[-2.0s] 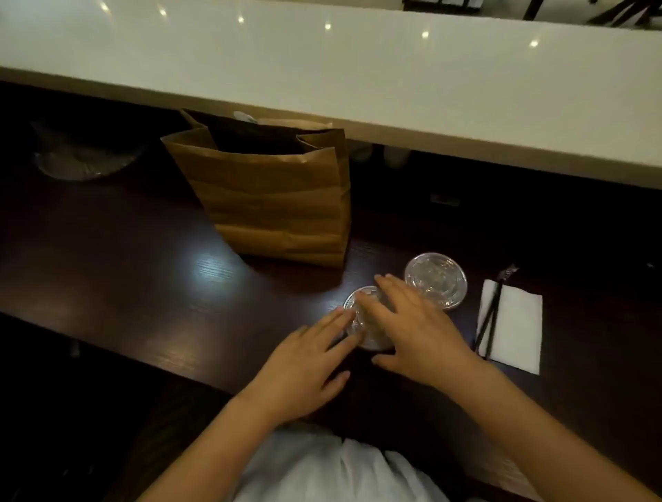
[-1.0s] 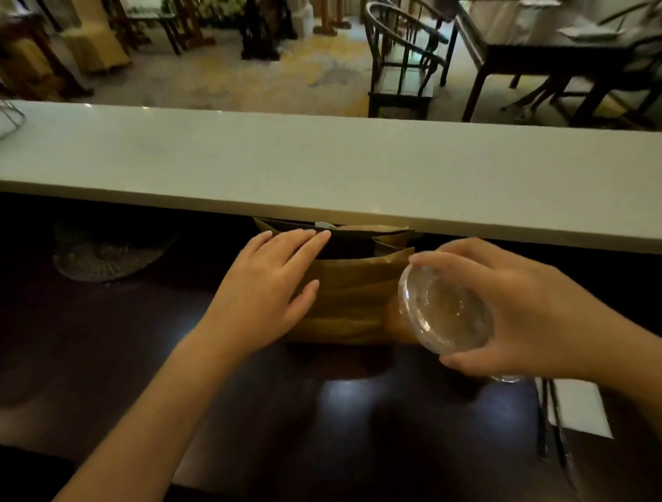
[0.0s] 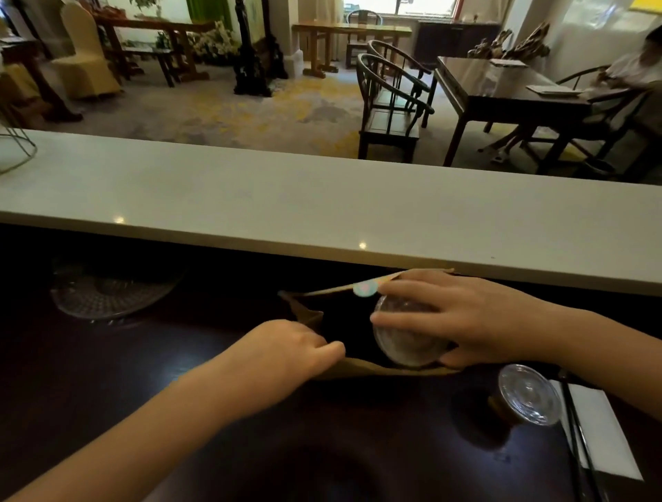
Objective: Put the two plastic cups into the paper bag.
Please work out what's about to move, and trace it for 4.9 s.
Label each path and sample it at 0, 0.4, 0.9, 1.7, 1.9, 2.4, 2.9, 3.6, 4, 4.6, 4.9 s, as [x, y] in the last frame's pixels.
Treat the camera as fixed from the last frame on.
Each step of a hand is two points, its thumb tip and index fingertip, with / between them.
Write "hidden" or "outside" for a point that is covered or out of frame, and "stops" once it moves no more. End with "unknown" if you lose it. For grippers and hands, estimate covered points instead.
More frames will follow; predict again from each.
clear plastic cup with lid: [409, 333] [452, 327] [389, 381] [348, 411] [344, 414] [342, 402] hidden hidden hidden hidden hidden
clear plastic cup with lid: [524, 396] [524, 396] [524, 396] [524, 396] [524, 396] [524, 396] [524, 396] [524, 396] [519, 395] [563, 406] [605, 407]
brown paper bag: [367, 336] [405, 374] [400, 396] [396, 382] [398, 382] [395, 386] [403, 400] [386, 394] stops
left hand: [304, 368]/[329, 356] [324, 447]/[348, 422] [315, 421]/[337, 370] [297, 418]/[298, 406] [293, 416]/[305, 400] [299, 412]/[318, 390] [416, 392]/[405, 365] [567, 470]/[549, 406] [559, 471]/[546, 411] [513, 414]/[515, 409] [515, 410]/[521, 406]
right hand: [435, 350]/[373, 304] [486, 370]/[417, 302] [405, 367]/[351, 359] [356, 396]/[325, 381] [359, 405]/[319, 385] [362, 412]/[318, 384] [495, 373]/[478, 358] [550, 430]/[533, 362] [529, 422]/[495, 363] [569, 451]/[527, 363] [617, 455]/[562, 364]

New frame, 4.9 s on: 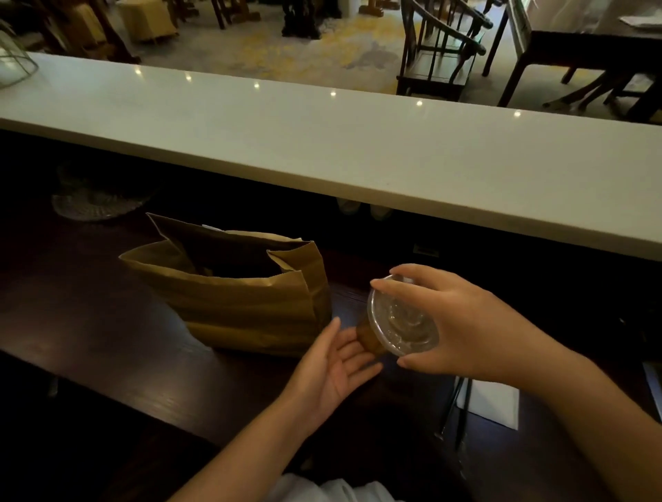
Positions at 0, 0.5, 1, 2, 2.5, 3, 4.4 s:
clear plastic cup with lid: [398, 319] [294, 253] [163, 218] [221, 298] [271, 269] [289, 315] [216, 288]
brown paper bag: [243, 292] [243, 292] [243, 292] [246, 316] [269, 296] [295, 315] [277, 320]
left hand: [345, 322]/[373, 328] [170, 292]/[227, 260] [138, 291]/[171, 261] [101, 293]/[129, 286] [130, 307]/[141, 303] [141, 305]/[160, 291] [141, 290]/[182, 267]
right hand: [394, 362]/[368, 273] [308, 324]/[258, 182] [164, 269]/[112, 180] [204, 334]/[183, 270] [270, 286]/[248, 240] [287, 321]/[283, 277] [231, 278]/[244, 262]

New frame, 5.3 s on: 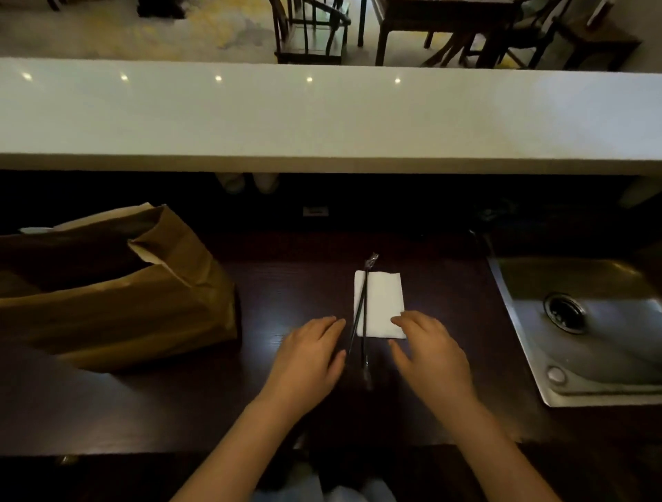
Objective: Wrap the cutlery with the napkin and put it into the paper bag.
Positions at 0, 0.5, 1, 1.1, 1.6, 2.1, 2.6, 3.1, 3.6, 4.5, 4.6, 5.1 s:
white paper napkin: [380, 304] [380, 297] [380, 297] [380, 296] [386, 297] [388, 299] [365, 277] [353, 279] [357, 293] [55, 247] outside outside
pair of black plastic-wrapped cutlery sticks: [362, 314] [370, 319] [373, 319] [375, 318] [377, 322] [378, 313] [363, 280] [352, 283] [361, 303] [99, 270] [43, 270] outside
left hand: [345, 347]/[343, 314] [355, 328]/[365, 332] [357, 303]/[360, 313] [363, 302]/[362, 311] [355, 293]/[371, 302] [380, 304]/[381, 303] [366, 288]/[369, 287] [355, 287]/[361, 285] [356, 291]/[361, 287] [78, 238]/[59, 216] [22, 238]/outside outside
right hand: [393, 338]/[393, 314] [374, 318]/[380, 318] [373, 317]/[383, 306] [375, 317]/[381, 307] [368, 323]/[377, 321] [379, 320]/[379, 324] [374, 310]/[376, 297] [361, 308]/[358, 306] [360, 319]/[356, 325] [91, 274]/[79, 247] [30, 270]/[24, 246] outside

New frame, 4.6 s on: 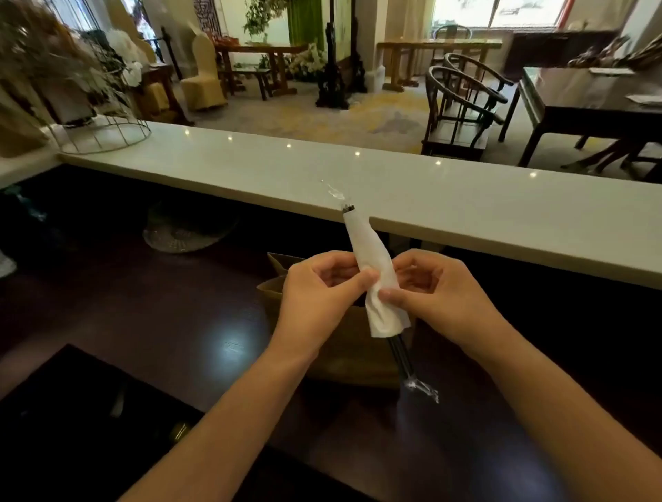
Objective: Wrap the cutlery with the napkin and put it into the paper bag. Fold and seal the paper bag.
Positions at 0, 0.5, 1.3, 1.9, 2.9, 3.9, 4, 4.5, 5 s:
brown paper bag: [339, 331] [339, 331] [347, 328] [351, 328] [349, 327] [371, 341] [369, 346] [369, 341] [366, 354]
white paper napkin: [375, 274] [284, 176] [323, 297] [328, 323] [317, 300] hidden hidden hidden hidden
pair of black plastic-wrapped cutlery sticks: [381, 295] [313, 196] [334, 303] [336, 329] hidden hidden hidden hidden hidden
left hand: [378, 271]/[378, 257] [277, 322]/[305, 280] [237, 317]/[259, 303] [229, 328]/[263, 303] [278, 338]/[263, 272] [308, 309]/[305, 267] [312, 309]/[319, 279] [318, 294]/[326, 288] [306, 287]/[322, 299]
right hand: [374, 293]/[375, 277] [311, 204]/[318, 186] [339, 308]/[334, 300] [338, 332]/[335, 323] [386, 360]/[390, 319] [409, 346]/[429, 304] [413, 341]/[414, 314] [413, 314]/[411, 320] [428, 323]/[411, 322]

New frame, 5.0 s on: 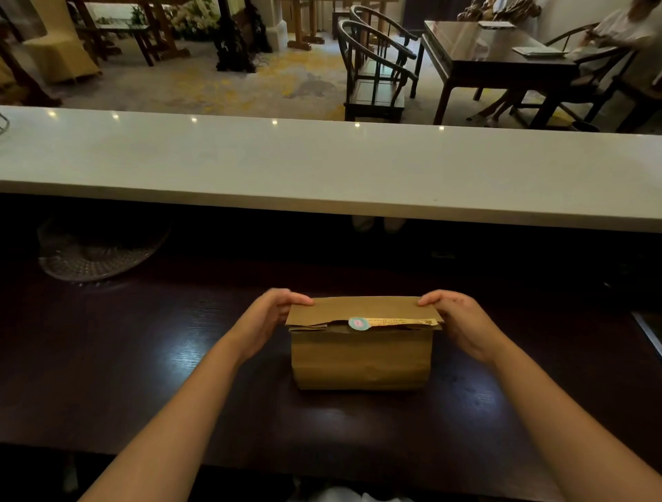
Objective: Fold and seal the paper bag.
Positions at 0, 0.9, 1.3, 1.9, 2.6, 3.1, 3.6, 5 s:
brown paper bag: [362, 344] [364, 347] [368, 348] [370, 344] [367, 339] [367, 338] [368, 338] [400, 326]
left hand: [293, 294]/[316, 304] [352, 307]/[355, 306] [303, 319]/[300, 324] [362, 372]/[361, 322] [370, 377]/[363, 330] [367, 377]/[361, 327] [368, 379]/[361, 329] [434, 355]/[407, 319]
right hand: [428, 304]/[416, 308] [391, 304]/[387, 308] [402, 308]/[405, 311] [414, 307]/[419, 310] [373, 373]/[376, 339] [389, 368]/[408, 348] [407, 359]/[414, 349] [444, 343]/[449, 341]

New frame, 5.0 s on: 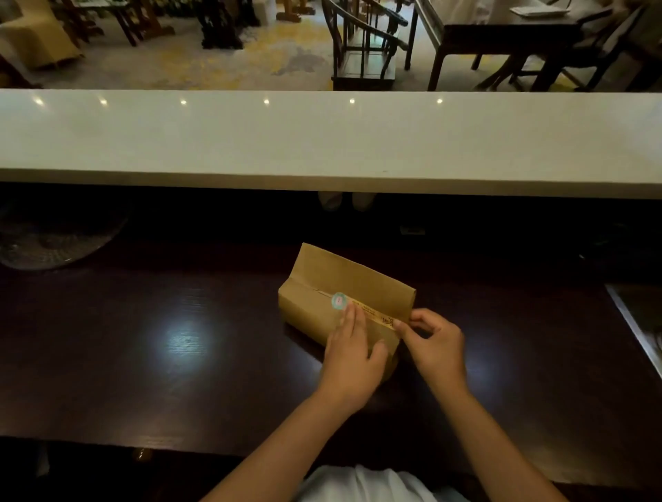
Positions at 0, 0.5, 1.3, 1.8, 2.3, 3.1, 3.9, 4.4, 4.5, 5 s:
brown paper bag: [346, 305] [326, 313] [276, 336] [277, 321] [272, 330] [299, 229] outside [324, 20] [328, 36] [332, 70]
left hand: [379, 334]/[356, 298] [339, 335]/[343, 305] [215, 349]/[213, 341] [202, 312]/[204, 306] [197, 325]/[196, 311] [210, 194]/[213, 189] outside outside outside [265, 28]/[269, 20]
right hand: [392, 322]/[394, 320] [344, 331]/[352, 313] [288, 332]/[280, 295] [326, 288]/[320, 275] [330, 293]/[331, 285] [379, 187]/[380, 183] outside outside outside [395, 30]/[396, 27]

